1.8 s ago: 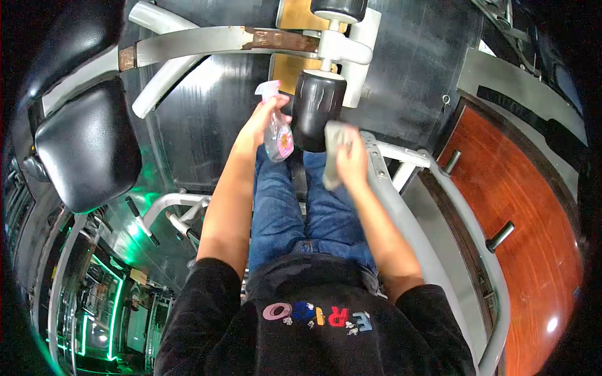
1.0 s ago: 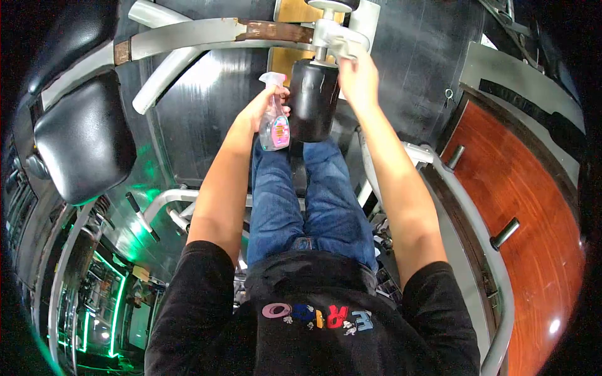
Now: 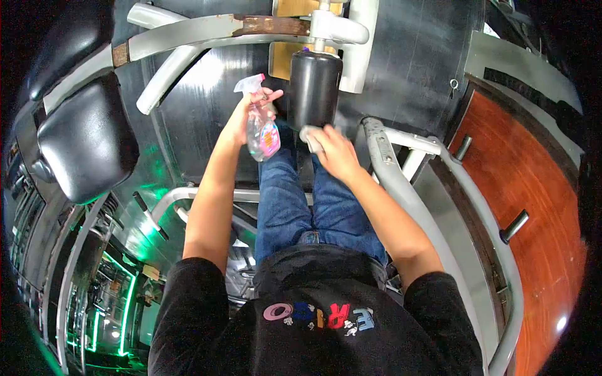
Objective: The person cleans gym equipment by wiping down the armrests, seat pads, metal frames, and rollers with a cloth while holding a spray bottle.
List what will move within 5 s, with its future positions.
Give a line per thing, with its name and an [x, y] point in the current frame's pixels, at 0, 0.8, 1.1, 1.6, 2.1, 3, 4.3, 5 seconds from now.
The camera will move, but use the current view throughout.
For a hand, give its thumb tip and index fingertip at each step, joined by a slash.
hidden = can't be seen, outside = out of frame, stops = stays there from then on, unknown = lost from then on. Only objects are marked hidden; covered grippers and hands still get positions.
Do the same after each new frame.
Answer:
clear spray bottle with pink nozzle: [260, 120] [271, 111] [263, 127] [243, 141] [249, 95] [294, 48] outside outside
grey cleaning cloth: [311, 138] [332, 160] [332, 45] [298, 158] [257, 165] [374, 57] [332, 5] outside
left hand: [259, 93]/[270, 92] [278, 85]/[283, 86] [263, 93]/[272, 99] [239, 108]/[248, 113] [266, 59]/[268, 67] [315, 28]/[310, 29] outside outside
right hand: [318, 144]/[312, 127] [334, 150]/[330, 137] [334, 61]/[339, 53] [294, 152]/[298, 143] [261, 167]/[262, 155] [372, 32]/[365, 37] [350, 5]/outside outside

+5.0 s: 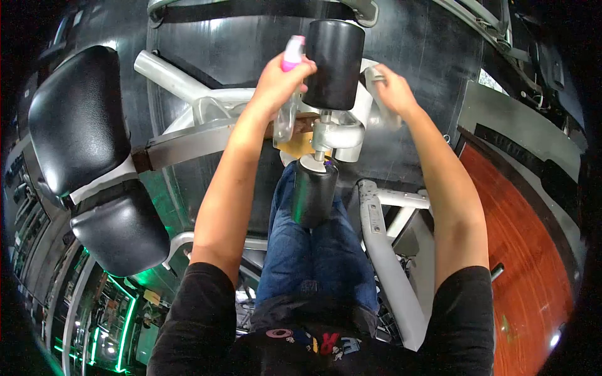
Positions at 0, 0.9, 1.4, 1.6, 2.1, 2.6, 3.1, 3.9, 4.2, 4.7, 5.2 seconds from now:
clear spray bottle with pink nozzle: [288, 94] [305, 122] [289, 102] [292, 110] [270, 170] [315, 185] [359, 196] [311, 215] [308, 215] [307, 213] [312, 208]
grey cleaning cloth: [376, 96] [345, 10] [368, 84] [365, 101] [356, 139] [354, 202] [365, 213] [336, 137] [307, 135] [363, 140] [361, 128]
left hand: [311, 64]/[307, 65] [325, 101]/[321, 97] [309, 73]/[304, 79] [316, 82]/[307, 84] [293, 154]/[289, 151] [340, 178]/[322, 181] [378, 199]/[358, 197] [323, 202]/[327, 201] stops
right hand: [379, 72]/[376, 59] [356, 19]/[356, 5] [373, 76]/[370, 58] [349, 30]/[344, 17] [357, 133]/[355, 121] [356, 206]/[358, 196] [367, 207]/[365, 201] [324, 171]/[314, 154] [306, 158]/[304, 148] [363, 137]/[364, 130] [359, 133]/[364, 122]

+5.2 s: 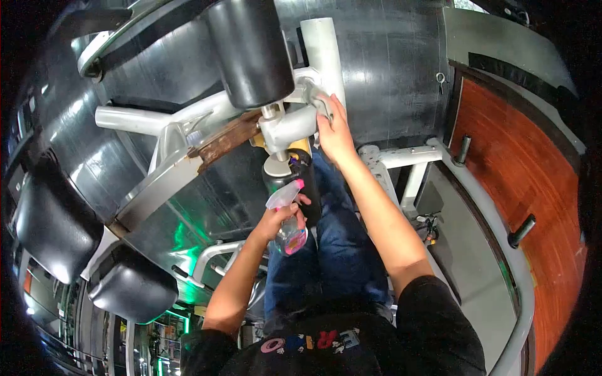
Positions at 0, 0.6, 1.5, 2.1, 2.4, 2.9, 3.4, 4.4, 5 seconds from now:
clear spray bottle with pink nozzle: [289, 219] [292, 215] [291, 216] [288, 219] [287, 221] [284, 222] [282, 226] [251, 279] [265, 351]
grey cleaning cloth: [321, 104] [331, 95] [315, 84] [339, 114] [250, 152] [331, 136] [247, 155] [379, 192] [359, 229]
left hand: [297, 205]/[307, 201] [297, 204]/[304, 197] [295, 204]/[301, 187] [295, 202]/[303, 186] [294, 202]/[306, 197] [292, 204]/[303, 187] [290, 205]/[299, 187] [265, 275]/[262, 267] [280, 359]/[269, 342]
right hand: [319, 112]/[324, 95] [327, 90]/[322, 90] [310, 87]/[311, 90] [331, 111]/[335, 103] [263, 167]/[254, 149] [328, 146]/[323, 129] [259, 161]/[255, 145] [377, 186]/[381, 181] [350, 248]/[349, 228]

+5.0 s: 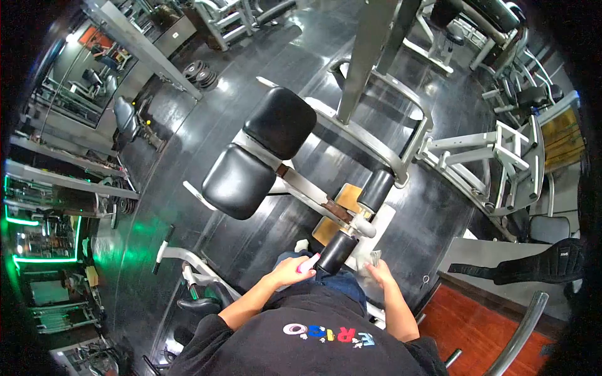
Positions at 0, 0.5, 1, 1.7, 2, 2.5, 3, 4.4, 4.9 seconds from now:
clear spray bottle with pink nozzle: [303, 268] [285, 234] [305, 293] [353, 352] [367, 371] [483, 321] outside [422, 279] [520, 276]
grey cleaning cloth: [373, 259] [339, 253] [339, 314] [376, 362] [378, 375] outside outside [516, 344] [520, 341]
left hand: [315, 272]/[307, 267] [292, 246]/[294, 237] [303, 310]/[330, 303] [351, 367]/[377, 351] outside/[394, 370] [513, 329]/[508, 320] outside [428, 297]/[428, 289] [527, 290]/[542, 273]
right hand: [364, 266]/[366, 261] [337, 261]/[345, 257] [328, 315]/[344, 305] [357, 368]/[375, 353] outside/[381, 373] outside outside/[359, 375] [510, 344]/[525, 346] [510, 342]/[530, 343]

